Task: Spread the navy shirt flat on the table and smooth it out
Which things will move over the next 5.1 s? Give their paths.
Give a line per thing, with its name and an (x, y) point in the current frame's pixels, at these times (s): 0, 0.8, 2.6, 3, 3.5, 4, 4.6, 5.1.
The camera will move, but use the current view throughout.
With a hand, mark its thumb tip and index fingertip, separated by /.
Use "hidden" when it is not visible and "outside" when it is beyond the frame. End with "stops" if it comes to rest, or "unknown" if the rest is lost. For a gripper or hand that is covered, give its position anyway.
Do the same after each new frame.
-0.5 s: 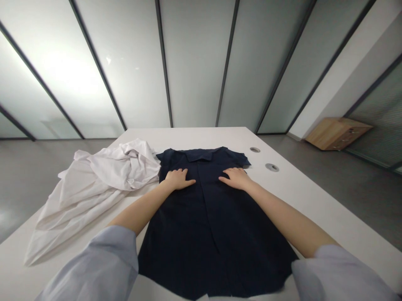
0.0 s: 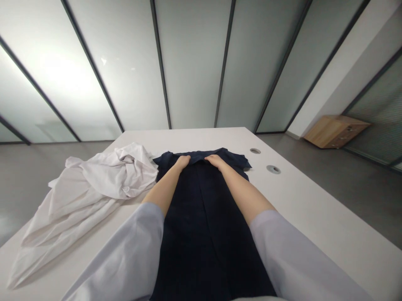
left hand: (190, 157)/(191, 157) (199, 179)/(189, 169) unknown
right hand: (204, 158)/(204, 159) (208, 179)/(213, 170) (246, 154)/(246, 153) (221, 164)/(220, 163) (214, 171)/(218, 164) (207, 177)/(208, 169) stops

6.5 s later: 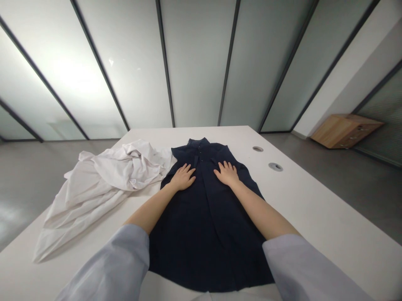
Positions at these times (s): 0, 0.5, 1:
left hand: (195, 178)/(195, 170) (177, 156)/(177, 154) unknown
right hand: (215, 170)/(219, 163) (223, 167)/(225, 163) (230, 162)/(228, 162)

